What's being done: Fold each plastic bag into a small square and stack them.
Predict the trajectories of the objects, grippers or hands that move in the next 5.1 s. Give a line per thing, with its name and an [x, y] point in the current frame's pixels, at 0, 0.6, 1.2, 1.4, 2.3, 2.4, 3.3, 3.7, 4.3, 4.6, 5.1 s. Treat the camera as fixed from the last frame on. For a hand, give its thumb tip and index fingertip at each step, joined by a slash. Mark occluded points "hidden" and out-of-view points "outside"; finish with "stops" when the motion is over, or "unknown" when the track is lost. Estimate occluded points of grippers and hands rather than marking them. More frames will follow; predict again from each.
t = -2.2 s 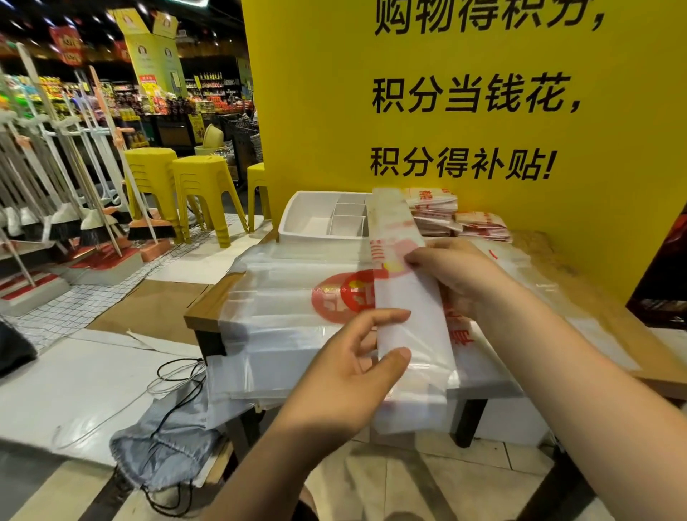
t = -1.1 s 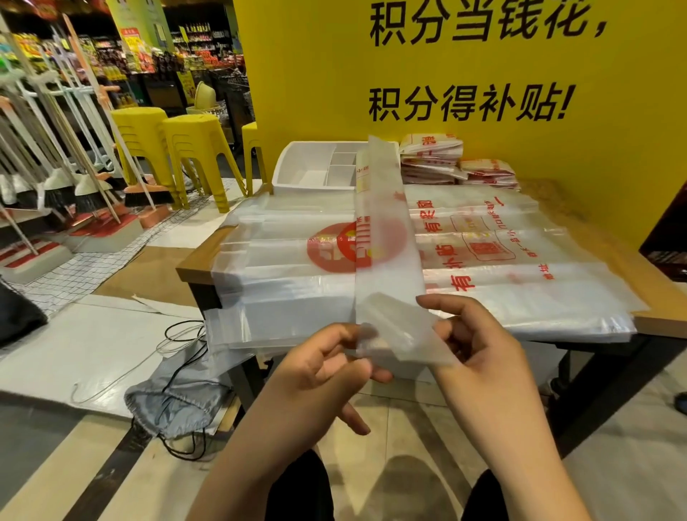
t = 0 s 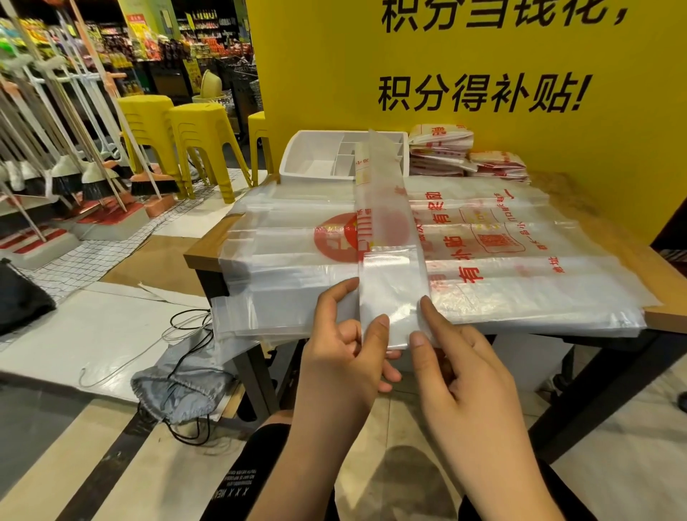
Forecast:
translucent plastic bag with red print: [390, 252] [392, 254] [389, 254] [393, 256] [387, 243] [386, 236] [390, 213] [382, 210] [379, 221] [378, 220] [373, 220]
left hand: [386, 315]/[365, 280] [392, 320]/[394, 301] [388, 339]/[388, 295] [367, 342]/[374, 280] [370, 283]/[392, 266] [371, 276]/[390, 266] [362, 247]/[357, 258] [361, 233]/[359, 227] [358, 226]/[364, 220] [356, 231]/[360, 231] [375, 253]/[364, 234]
right hand: [418, 340]/[425, 290] [415, 333]/[431, 290] [430, 333]/[438, 294] [433, 332]/[442, 295] [419, 290]/[396, 266] [414, 288]/[391, 266] [402, 248]/[399, 253] [403, 234]/[400, 239] [405, 230]/[398, 227] [403, 232]/[404, 243] [388, 250]/[381, 217]

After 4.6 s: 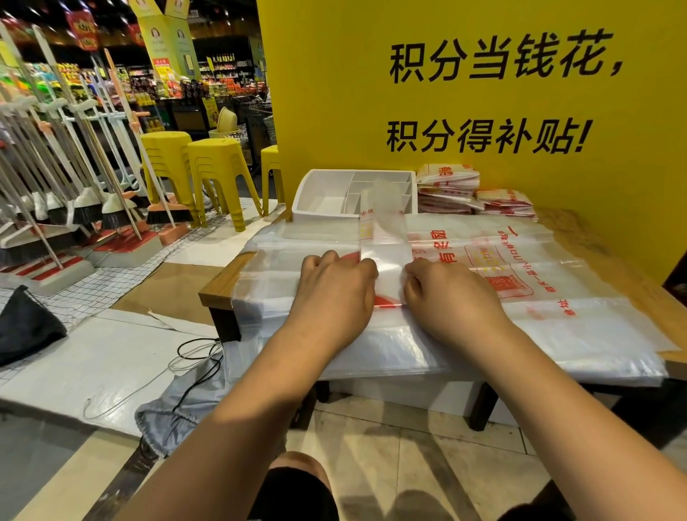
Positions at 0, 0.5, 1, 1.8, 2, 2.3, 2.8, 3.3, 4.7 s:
translucent plastic bag with red print: [389, 261] [383, 261] [387, 260] [394, 270] [403, 285] [406, 273] [392, 264] [391, 268] [396, 278]
left hand: [367, 272]/[371, 271] [386, 294]/[375, 273] [383, 302]/[378, 261] [365, 297]/[382, 271] [366, 307]/[383, 298] [372, 295]/[382, 286] [371, 269]/[373, 247] [382, 278]/[378, 268] [388, 290]/[384, 255]
right hand: [413, 273]/[414, 283] [399, 291]/[391, 257] [412, 301]/[397, 258] [413, 319]/[394, 275] [429, 321]/[407, 296] [415, 296]/[403, 290] [406, 262]/[419, 228] [405, 267]/[408, 253] [422, 320]/[398, 250]

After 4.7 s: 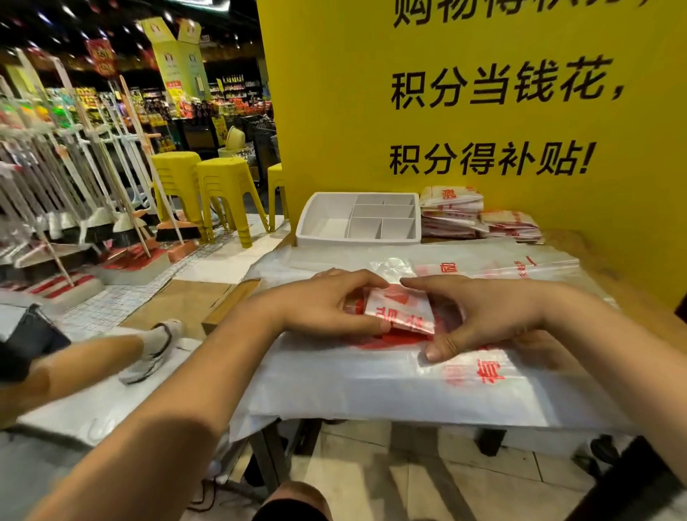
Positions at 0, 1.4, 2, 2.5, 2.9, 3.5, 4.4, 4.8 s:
translucent plastic bag with red print: [399, 308] [414, 279] [396, 296] [395, 297] [400, 298] [412, 286] [437, 279] [538, 208]
left hand: [391, 322]/[387, 283] [387, 301]/[387, 304] [383, 302]/[383, 290] [397, 321]/[385, 298] [393, 326]/[387, 272] [410, 320]/[412, 297] [415, 320]/[426, 298] [427, 310]/[435, 292]
right hand: [426, 353]/[401, 278] [423, 300]/[417, 289] [421, 300]/[420, 288] [407, 313]/[397, 275] [419, 321]/[403, 275] [429, 311]/[422, 267] [461, 278]/[469, 288] [568, 215]/[566, 219]

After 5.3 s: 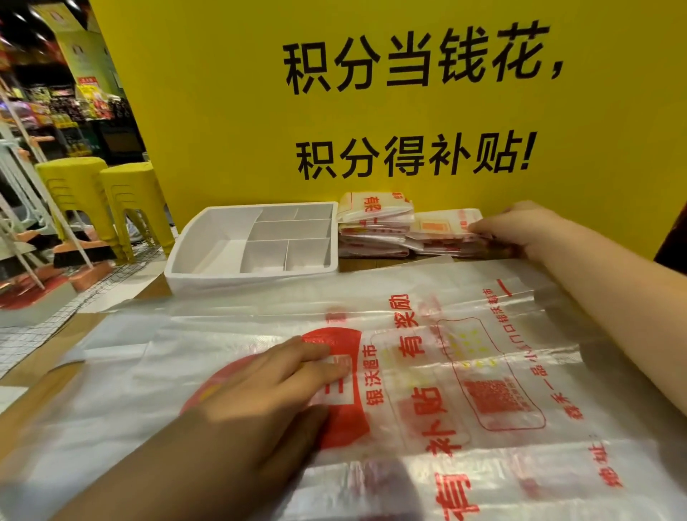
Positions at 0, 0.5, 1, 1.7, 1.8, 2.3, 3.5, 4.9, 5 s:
translucent plastic bag with red print: [386, 376] [386, 376] [381, 351] [373, 351] [374, 353] [345, 233] [369, 312] [356, 351] [358, 351]
left hand: [322, 409]/[349, 365] [324, 418]/[352, 361] [280, 376]/[284, 347] outside/[195, 507] outside outside/[276, 442] [95, 456]/[107, 446] [146, 484]/[163, 447] [146, 481]/[160, 441]
right hand: [467, 228]/[489, 230] [481, 215]/[506, 224] outside/[336, 439] outside/[299, 497] outside/[305, 488] [369, 149]/[334, 174] [423, 508]/[392, 493] outside/[527, 490] [565, 515]/[552, 482]

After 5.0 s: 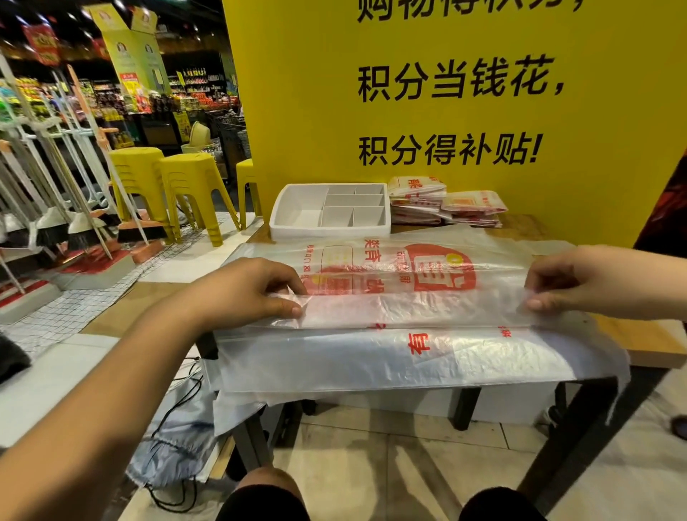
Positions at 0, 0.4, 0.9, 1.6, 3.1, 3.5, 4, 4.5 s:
translucent plastic bag with red print: [403, 285] [411, 283] [394, 286] [390, 290] [387, 277] [380, 272] [380, 273] [384, 279]
left hand: [305, 312]/[307, 297] [297, 303]/[299, 290] [349, 320]/[363, 297] [327, 306]/[337, 297] [318, 277]/[327, 279] [319, 274]/[323, 272] [335, 297]/[355, 275] [332, 309]/[334, 277]
right hand: [523, 310]/[520, 305] [556, 297]/[557, 308] [512, 305]/[487, 266] [412, 346]/[409, 312] [462, 282]/[471, 292] [454, 282]/[458, 283] [429, 296]/[413, 279] [467, 296]/[453, 274]

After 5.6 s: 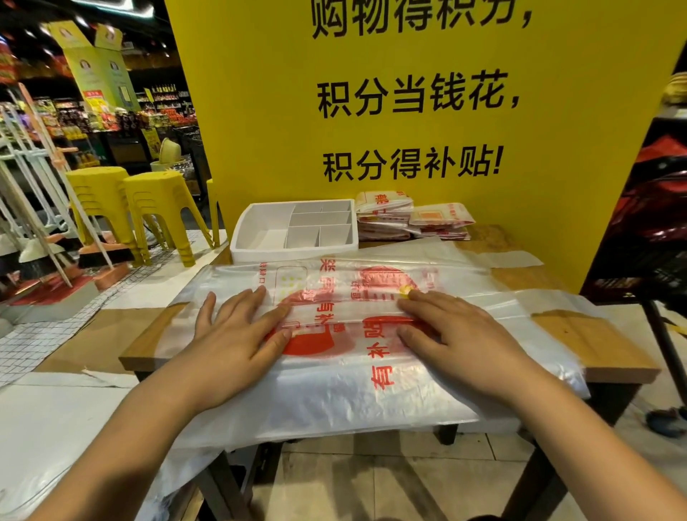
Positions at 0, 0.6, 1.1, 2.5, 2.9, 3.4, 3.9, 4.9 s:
translucent plastic bag with red print: [354, 295] [357, 299] [354, 297] [347, 307] [360, 310] [366, 306] [357, 308] [353, 303]
left hand: [284, 328]/[293, 295] [301, 329]/[319, 314] [304, 322]/[325, 301] [326, 332]/[328, 298] [302, 333]/[303, 297] [308, 326]/[308, 292] [300, 317]/[302, 321] [330, 319]/[334, 290]
right hand: [400, 325]/[395, 293] [386, 326]/[375, 299] [381, 323]/[389, 318] [357, 329]/[347, 305] [434, 323]/[424, 293] [423, 322]/[411, 286] [409, 317]/[405, 317] [363, 312]/[355, 290]

